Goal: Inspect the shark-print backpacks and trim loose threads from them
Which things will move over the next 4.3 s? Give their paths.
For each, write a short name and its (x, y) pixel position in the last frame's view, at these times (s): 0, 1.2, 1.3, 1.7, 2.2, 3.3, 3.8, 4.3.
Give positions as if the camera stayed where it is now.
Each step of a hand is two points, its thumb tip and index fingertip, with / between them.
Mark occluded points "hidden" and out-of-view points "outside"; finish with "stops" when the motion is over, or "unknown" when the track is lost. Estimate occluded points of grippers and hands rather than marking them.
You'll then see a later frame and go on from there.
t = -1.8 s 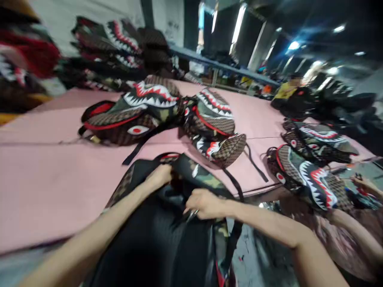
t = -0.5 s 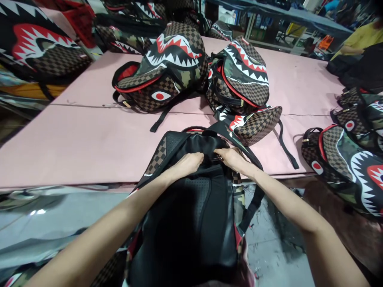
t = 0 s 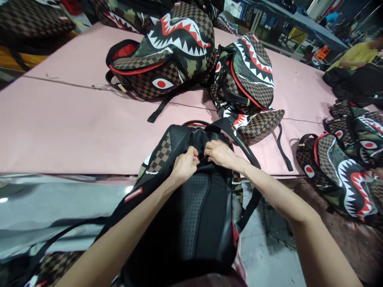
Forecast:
shark-print checkered backpack: (186, 203) (185, 235) (183, 241) (178, 263) (177, 269) (177, 251) (177, 255) (176, 256)
small metal thread snips: hidden (221, 235) (222, 245) (214, 221) (210, 224) (208, 227) (208, 229) (209, 225)
left hand: (196, 161)/(197, 156) (173, 221)/(182, 219) (171, 229)/(183, 226) (171, 253)/(180, 251) (178, 266)/(182, 261) unknown
right hand: (209, 159)/(207, 156) (229, 220)/(216, 221) (229, 228)/(217, 227) (210, 226)/(214, 215) (209, 229)/(211, 218) (209, 231)/(211, 222) (211, 234)/(211, 227) (210, 231)/(212, 226)

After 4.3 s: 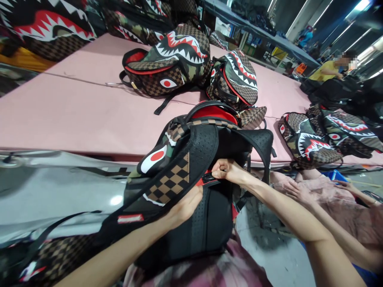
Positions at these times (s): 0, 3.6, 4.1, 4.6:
left hand: (196, 195)/(202, 191) (192, 188)/(197, 189) stops

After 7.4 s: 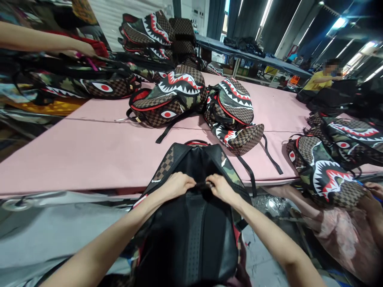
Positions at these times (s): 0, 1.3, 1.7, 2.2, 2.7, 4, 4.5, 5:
shark-print checkered backpack: (191, 219) (193, 207) (193, 198) (210, 195) (220, 198) (222, 201) (216, 204) (209, 202)
small metal thread snips: (209, 184) (210, 178) (212, 186) (267, 254) (302, 254) hidden hidden (255, 232)
left hand: (194, 181)/(195, 185) (198, 164)/(197, 169) (164, 255)/(169, 236) (190, 260)/(194, 235) (208, 260)/(208, 239) (193, 258)/(201, 240) (188, 261)/(193, 240) (179, 219)/(177, 205)
right hand: (208, 183)/(203, 180) (211, 177)/(205, 169) (214, 189)/(208, 185) (257, 242)/(249, 244) (284, 244)/(274, 247) (210, 278)/(206, 277) (254, 266)/(246, 258) (249, 230)/(251, 222)

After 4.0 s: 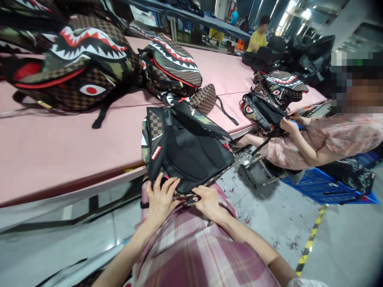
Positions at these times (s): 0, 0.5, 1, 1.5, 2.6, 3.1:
shark-print checkered backpack: (187, 150) (181, 152) (177, 156) (173, 156) (168, 159) (166, 155)
small metal thread snips: hidden hidden (221, 162) (218, 161) (207, 158) (218, 146)
left hand: (178, 196)/(178, 181) (172, 196)/(170, 182) (151, 174)/(146, 170) (157, 181)/(157, 177) unknown
right hand: (194, 198)/(190, 199) (222, 177)/(217, 176) (216, 162)/(218, 159) (214, 161)/(216, 159) (201, 158)/(202, 159) (212, 145)/(212, 145)

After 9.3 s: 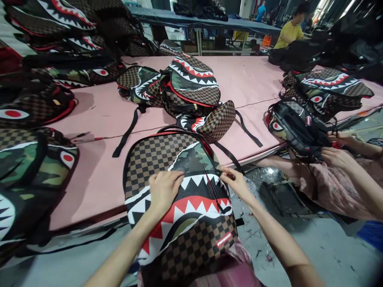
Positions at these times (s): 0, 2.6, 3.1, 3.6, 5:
shark-print checkered backpack: (178, 203) (172, 149) stops
small metal thread snips: (228, 175) hidden (216, 150) (219, 151) (219, 151)
slim silver pen: (80, 136) hidden hidden (212, 178) (197, 157)

